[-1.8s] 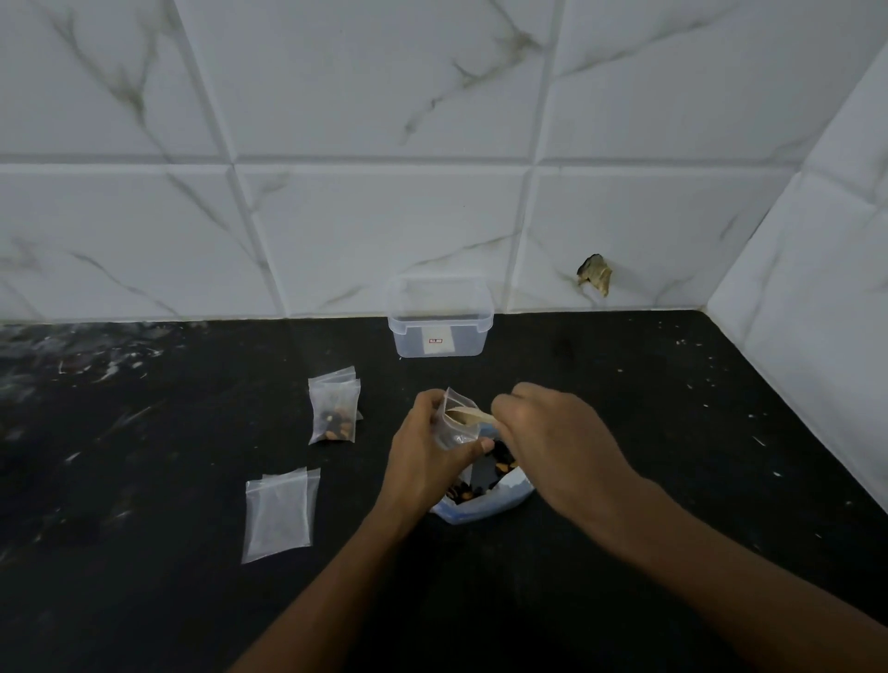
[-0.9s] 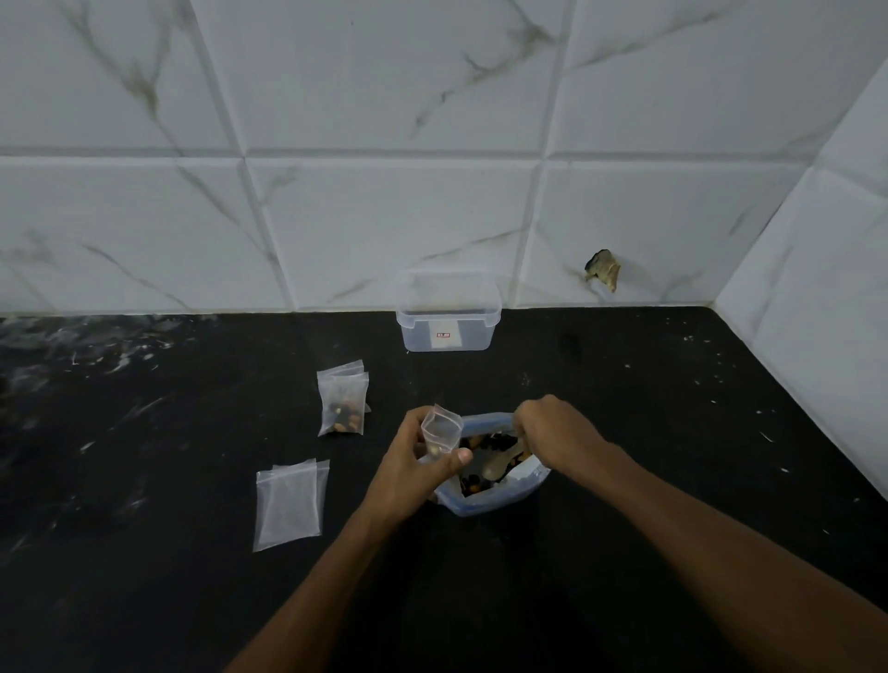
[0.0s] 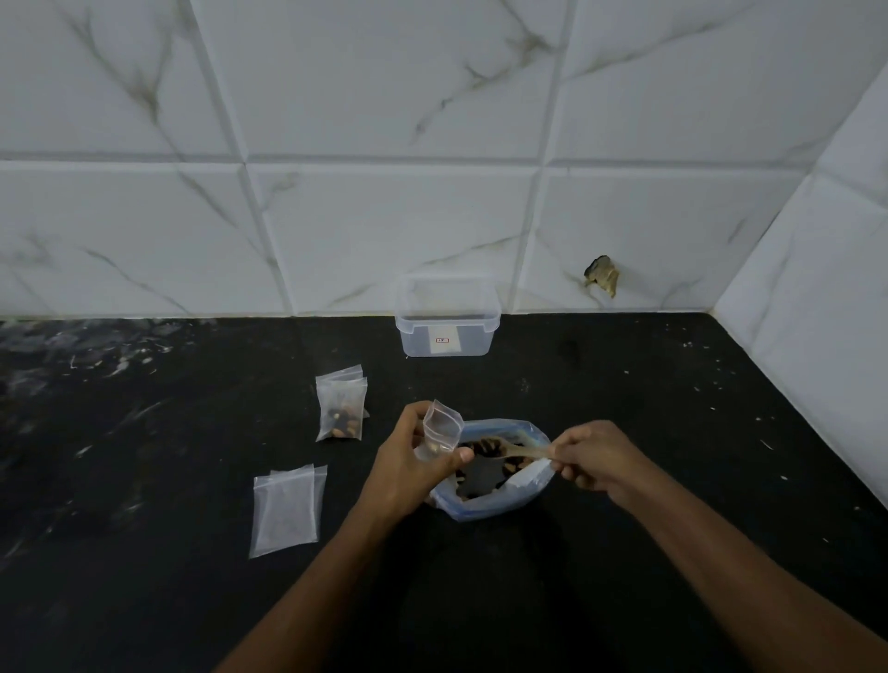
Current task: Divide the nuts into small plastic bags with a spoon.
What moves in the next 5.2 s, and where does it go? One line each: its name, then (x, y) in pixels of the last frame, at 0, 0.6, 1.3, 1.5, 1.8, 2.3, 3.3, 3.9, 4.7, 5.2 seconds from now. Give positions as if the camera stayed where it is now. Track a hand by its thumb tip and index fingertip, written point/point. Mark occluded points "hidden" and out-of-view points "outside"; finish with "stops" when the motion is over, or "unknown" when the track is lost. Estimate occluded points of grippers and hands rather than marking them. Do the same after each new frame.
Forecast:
small wooden spoon: (524, 451) (502, 412) (535, 434) (521, 462) (500, 459) (483, 469) (509, 393) (478, 416) (518, 464) (480, 477)
small clear zip bag: (440, 432) (463, 419) (434, 430) (437, 435) (431, 440) (433, 435) (453, 414) (464, 423) (425, 428) (431, 432)
left hand: (468, 453)/(447, 411) (495, 442)/(466, 399) (464, 448)/(442, 407) (468, 454)/(448, 413) (462, 456)/(441, 417) (462, 453)/(443, 413) (481, 427)/(459, 390) (492, 440)/(467, 396) (451, 441)/(437, 418) (459, 448)/(446, 423)
right hand: (554, 456)/(546, 459) (515, 403)/(511, 407) (558, 431)/(555, 437) (535, 460)/(530, 461) (513, 457)/(509, 464) (501, 468)/(491, 472) (538, 392)/(533, 401) (513, 483)/(505, 450) (537, 453)/(534, 461) (499, 472)/(494, 476)

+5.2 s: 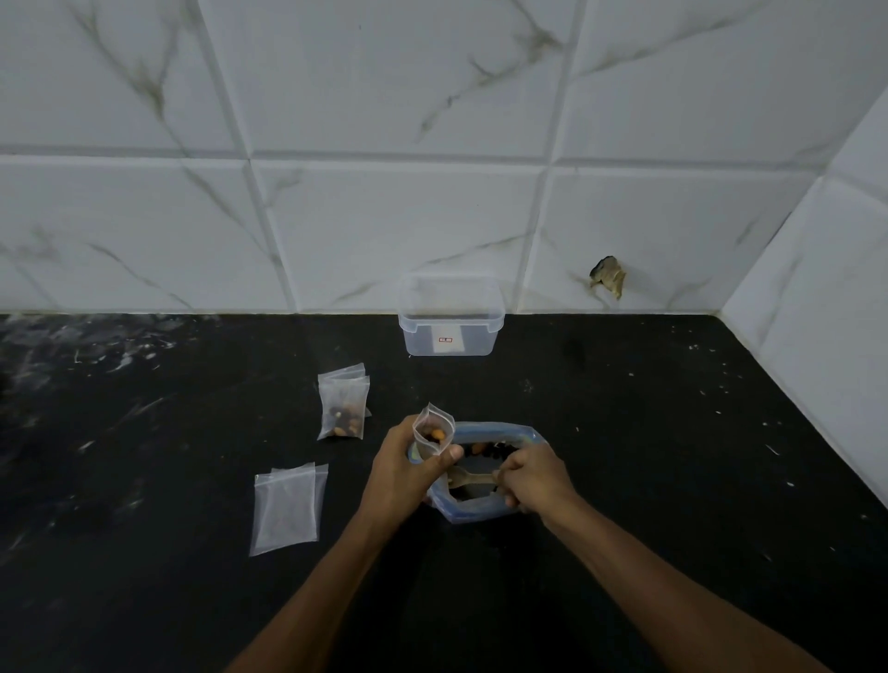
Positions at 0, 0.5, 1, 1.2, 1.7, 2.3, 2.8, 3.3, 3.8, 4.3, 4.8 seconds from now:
small wooden spoon: (481, 479) (507, 461) (514, 382) (503, 399) (479, 414) (469, 417) (485, 412) (514, 471) stops
small clear zip bag: (433, 433) (427, 427) (449, 409) (456, 408) (464, 419) (463, 421) (453, 421) (431, 419) (447, 414) (464, 412) (471, 417)
left hand: (461, 450)/(448, 424) (451, 444)/(440, 420) (477, 421)/(460, 399) (485, 419)/(465, 394) (492, 433)/(470, 401) (496, 432)/(471, 404) (487, 431)/(462, 406) (466, 429)/(436, 403) (493, 431)/(448, 393) (458, 403)/(459, 387) (450, 389)/(460, 399)
right hand: (501, 474)/(496, 479) (534, 467)/(527, 468) (549, 379)/(543, 386) (524, 391)/(519, 399) (504, 433)/(492, 418) (497, 409)/(476, 397) (501, 406)/(498, 410) (537, 460)/(527, 464) (466, 438)/(477, 410) (485, 396)/(475, 405) (493, 394)/(487, 395)

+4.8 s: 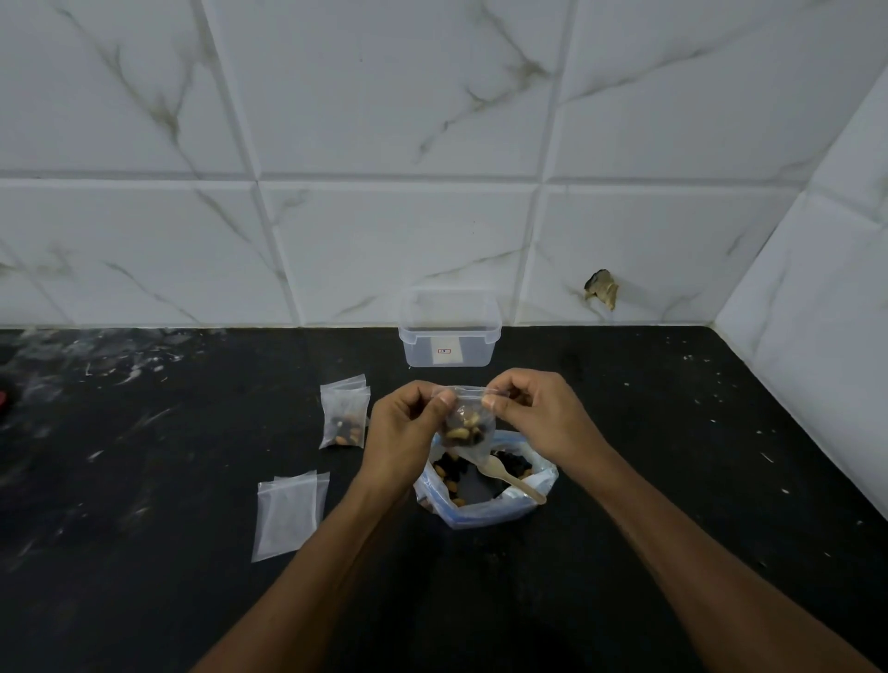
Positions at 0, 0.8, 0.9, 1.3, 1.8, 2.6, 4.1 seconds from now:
small clear zip bag: (466, 422) (460, 418) (459, 418) (467, 422) (468, 416) (461, 417) (340, 427)
left hand: (446, 395)/(455, 404) (448, 395)/(455, 395) (454, 398)/(459, 392) (466, 396)/(471, 396) (442, 391)/(449, 392) (446, 391)/(451, 394) (338, 429)/(337, 435)
right hand: (487, 399)/(482, 400) (487, 397)/(481, 396) (486, 397)/(480, 396) (480, 398)/(473, 397) (479, 401)/(473, 387) (483, 398)/(477, 399) (366, 436)/(359, 430)

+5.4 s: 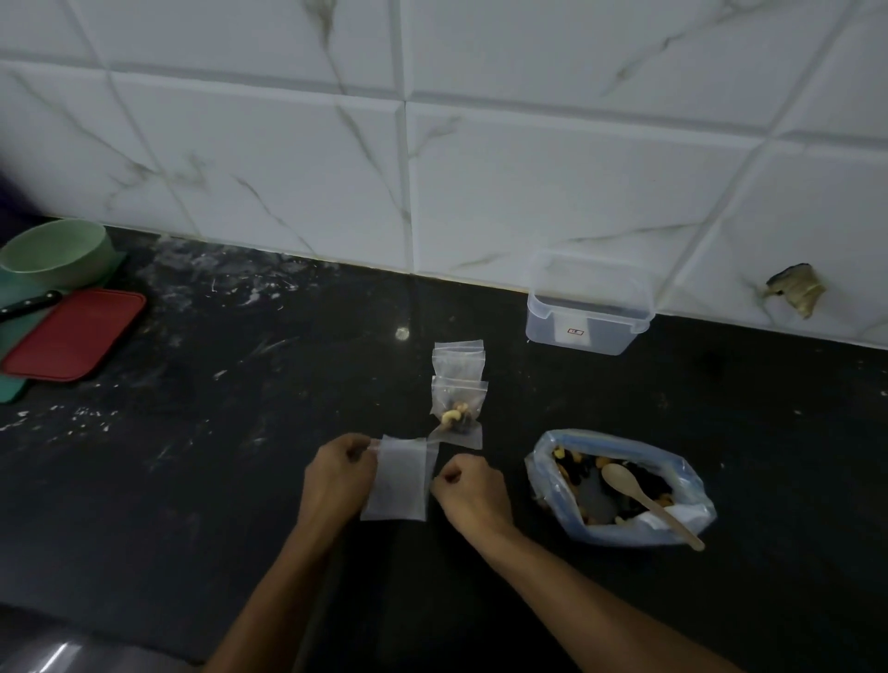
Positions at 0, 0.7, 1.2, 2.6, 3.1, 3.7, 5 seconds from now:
small clear zip bag: (398, 479) (388, 489) (505, 481) (672, 535) (675, 537) (685, 533) (617, 496)
left hand: (372, 449)/(373, 435) (371, 478)/(377, 468) (482, 437)/(491, 451) (611, 499)/(617, 510) (629, 500)/(630, 519) (691, 572)/(677, 462) (620, 516)/(614, 454)
right hand: (439, 475)/(435, 475) (407, 496)/(413, 498) (502, 505)/(512, 515) (666, 505)/(668, 517) (661, 500)/(661, 497) (677, 487)/(679, 507) (694, 499)/(681, 475)

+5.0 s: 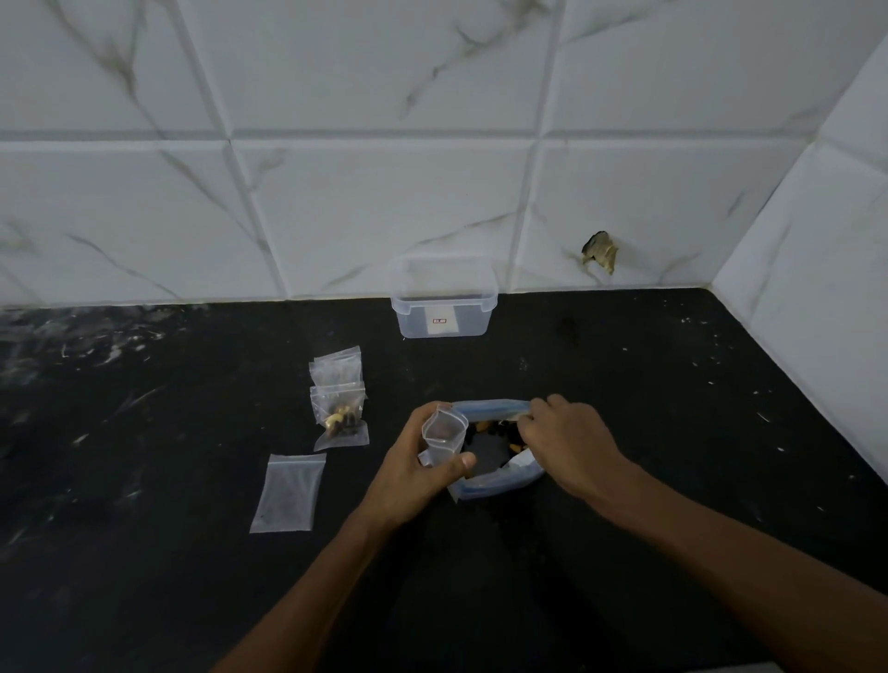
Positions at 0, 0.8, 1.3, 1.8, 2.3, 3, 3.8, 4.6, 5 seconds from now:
small wooden spoon: hidden (527, 433) (509, 459) (503, 450) (538, 386) (481, 389) (501, 441) (533, 387) (510, 379)
small clear zip bag: (443, 434) (443, 434) (448, 438) (444, 437) (457, 411) (465, 402) (438, 420) (447, 402) (471, 399)
left hand: (470, 458)/(457, 408) (472, 454)/(458, 407) (477, 456)/(461, 409) (472, 456)/(455, 409) (488, 433)/(457, 380) (501, 419)/(472, 376) (470, 433)/(449, 392) (480, 419)/(445, 370) (497, 417)/(468, 370)
right hand: (534, 430)/(523, 415) (534, 418)/(526, 410) (527, 438)/(517, 448) (531, 449)/(521, 448) (582, 388)/(566, 387) (504, 428)/(505, 415) (520, 441)/(508, 450) (574, 390)/(556, 390) (536, 357)/(524, 369)

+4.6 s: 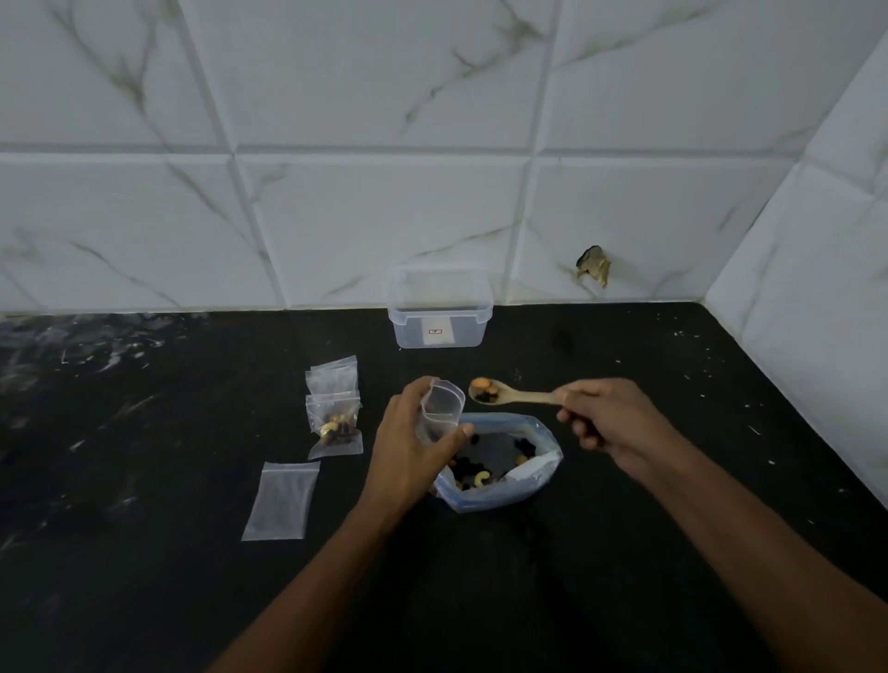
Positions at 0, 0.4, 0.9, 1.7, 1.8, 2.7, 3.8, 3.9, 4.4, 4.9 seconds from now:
small wooden spoon: (524, 397) (500, 389) (476, 387) (499, 469) (490, 469) (518, 380) (517, 451) (502, 453) (488, 454) (534, 399)
small clear zip bag: (440, 411) (463, 408) (453, 409) (433, 435) (434, 435) (453, 409) (427, 418) (430, 417) (426, 414) (440, 401)
left hand: (472, 428)/(439, 379) (489, 426)/(461, 379) (481, 426)/(454, 389) (458, 452)/(443, 413) (458, 453)/(443, 414) (479, 428)/(452, 387) (453, 429)/(437, 403) (456, 429)/(440, 402) (451, 428)/(436, 400) (468, 416)/(446, 384)
right hand: (564, 400)/(547, 400) (526, 367)/(514, 379) (491, 387)/(488, 388) (527, 452)/(522, 464) (517, 461)/(509, 464) (558, 373)/(543, 375) (537, 451)/(530, 462) (521, 453)/(515, 470) (515, 454)/(506, 453) (573, 403)/(558, 402)

